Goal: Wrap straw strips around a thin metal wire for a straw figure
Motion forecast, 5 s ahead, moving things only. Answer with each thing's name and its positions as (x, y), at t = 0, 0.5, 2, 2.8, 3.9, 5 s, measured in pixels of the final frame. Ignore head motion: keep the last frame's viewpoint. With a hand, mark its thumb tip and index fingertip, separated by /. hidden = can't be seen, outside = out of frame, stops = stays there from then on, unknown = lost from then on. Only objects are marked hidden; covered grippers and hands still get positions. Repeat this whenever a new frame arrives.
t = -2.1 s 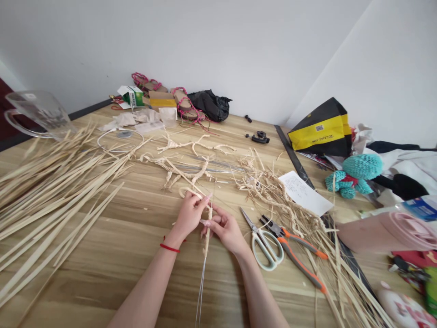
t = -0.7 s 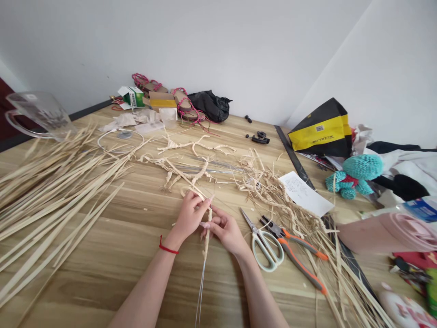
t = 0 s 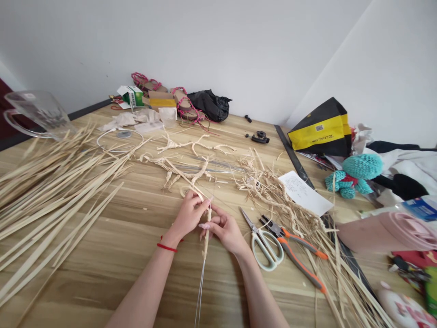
flat straw strip: (188, 181) (187, 182) (188, 182) (188, 182) (190, 182) (196, 187)
left hand: (210, 200)/(206, 210) (210, 199)/(206, 210) (211, 201)/(207, 211) (212, 200)/(211, 214) (214, 205)/(214, 211) (222, 206)/(219, 215)
right hand: (203, 227)/(204, 202) (203, 227)/(204, 203) (204, 226)/(204, 203) (204, 228)/(204, 203) (207, 224)/(224, 206) (223, 212)/(218, 216)

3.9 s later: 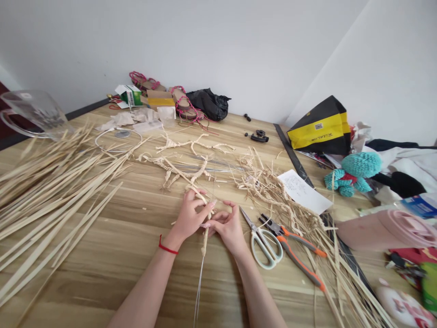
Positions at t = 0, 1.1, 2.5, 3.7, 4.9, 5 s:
straw-wrapped metal wire: (205, 242) (212, 243) (200, 231) (199, 236) stops
flat straw strip: (189, 181) (196, 186) (235, 205) (239, 254) (236, 262) (229, 262)
left hand: (214, 205)/(213, 211) (222, 205)/(219, 215) (206, 196)/(210, 204) (214, 199)/(219, 206) (218, 204)/(219, 211) (218, 203)/(221, 212)
right hand: (207, 223)/(224, 205) (222, 212)/(218, 216) (252, 211)/(250, 211) (227, 209)/(219, 216) (219, 216)/(216, 227) (220, 212)/(216, 224)

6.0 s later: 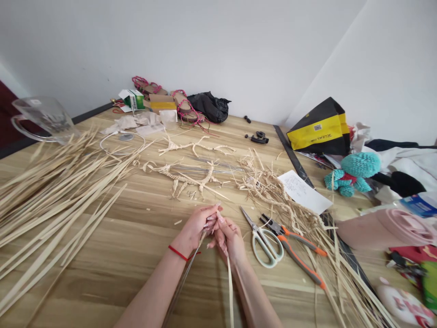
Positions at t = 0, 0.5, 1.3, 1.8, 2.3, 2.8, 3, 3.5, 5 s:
flat straw strip: (229, 269) (230, 266) (235, 260) (232, 157) (212, 167) (231, 156) (215, 156) (202, 187) (227, 208)
left hand: (221, 205)/(223, 211) (214, 202)/(223, 200) (219, 207)/(222, 215) (219, 207)/(221, 204) (222, 205)/(225, 206) (223, 208)/(224, 206) (223, 207)/(223, 207) (219, 201)/(219, 208) (222, 212)/(231, 210)
right hand: (221, 218)/(216, 229) (222, 213)/(216, 226) (230, 207)/(222, 215) (213, 213)/(213, 215) (214, 216)/(214, 215) (217, 212)/(215, 217) (218, 213)/(217, 217) (219, 212)/(214, 213) (222, 210)/(224, 211)

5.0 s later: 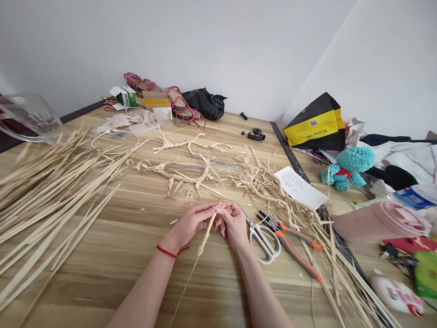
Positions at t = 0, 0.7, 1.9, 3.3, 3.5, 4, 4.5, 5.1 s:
straw-wrapped metal wire: (203, 246) (203, 241) (180, 223) (211, 238) (211, 238) (210, 239) (209, 240) (207, 241)
flat straw strip: (223, 206) (234, 204) (221, 198) (238, 198) (237, 199) (234, 200) (226, 192) (216, 196)
left hand: (217, 210)/(227, 208) (219, 212)/(223, 208) (186, 189)/(186, 186) (224, 215)/(222, 203) (226, 216)/(225, 205) (224, 206)/(225, 209) (222, 207)/(224, 213) (222, 211)/(222, 211)
right hand: (218, 208)/(221, 209) (247, 201)/(248, 208) (260, 199)/(262, 196) (237, 198)/(234, 205) (232, 199)/(231, 207) (226, 201)/(228, 206) (228, 202)/(227, 207) (214, 213)/(218, 199)

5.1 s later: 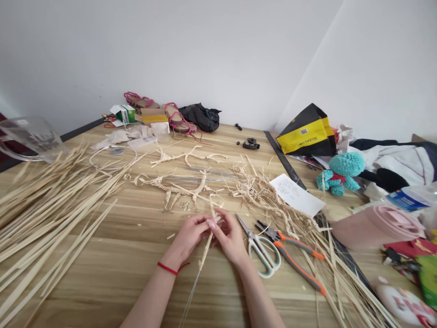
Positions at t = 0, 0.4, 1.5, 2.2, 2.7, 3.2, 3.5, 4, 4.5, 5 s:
straw-wrapped metal wire: (204, 255) (204, 257) (204, 256) (203, 254) (203, 253) (200, 255) (201, 254) (201, 249) (208, 254) (260, 255)
flat straw strip: (212, 208) (213, 206) (221, 205) (225, 206) (223, 207) (212, 215) (212, 216) (210, 215) (214, 215) (237, 203)
left hand: (219, 223)/(219, 223) (218, 224)/(219, 221) (218, 223)/(218, 222) (216, 220)/(217, 219) (215, 221)/(214, 221) (212, 216)/(215, 220) (213, 215)/(214, 219) (212, 214)/(212, 218) (214, 213)/(216, 216) (215, 211)/(209, 223)
right hand: (211, 226)/(215, 211) (213, 226)/(219, 205) (213, 226)/(221, 201) (218, 222)/(220, 206) (211, 223)/(215, 211) (202, 240)/(213, 209) (204, 238)/(213, 210) (204, 235)/(214, 208) (211, 243)/(220, 201) (268, 234)/(279, 169)

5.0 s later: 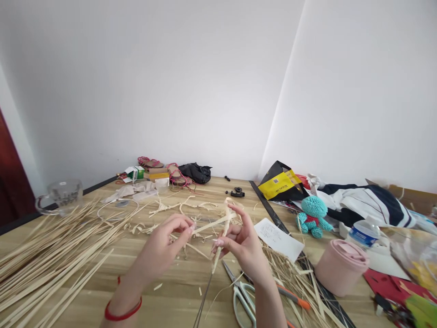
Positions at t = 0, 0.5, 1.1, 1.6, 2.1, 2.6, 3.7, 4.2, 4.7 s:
straw-wrapped metal wire: (217, 257) (212, 260) (211, 267) (205, 269) (204, 264) (217, 260) (227, 269) (221, 260) (203, 261)
flat straw strip: (206, 227) (210, 229) (209, 233) (204, 232) (203, 233) (185, 263) (198, 273) (176, 262) (156, 268)
left hand: (193, 230)/(190, 240) (198, 231)/(203, 229) (208, 238)/(204, 255) (207, 231)/(207, 245) (203, 233)/(201, 254) (202, 231)/(194, 249) (219, 243)/(207, 264) (200, 232)/(185, 261) (186, 221)/(171, 252)
right hand: (218, 239)/(230, 207) (211, 246)/(224, 209) (210, 251)/(220, 212) (203, 253)/(212, 215) (206, 239)/(213, 207) (213, 223)/(208, 219) (227, 217)/(220, 224) (218, 224)/(207, 219) (192, 239)/(188, 251)

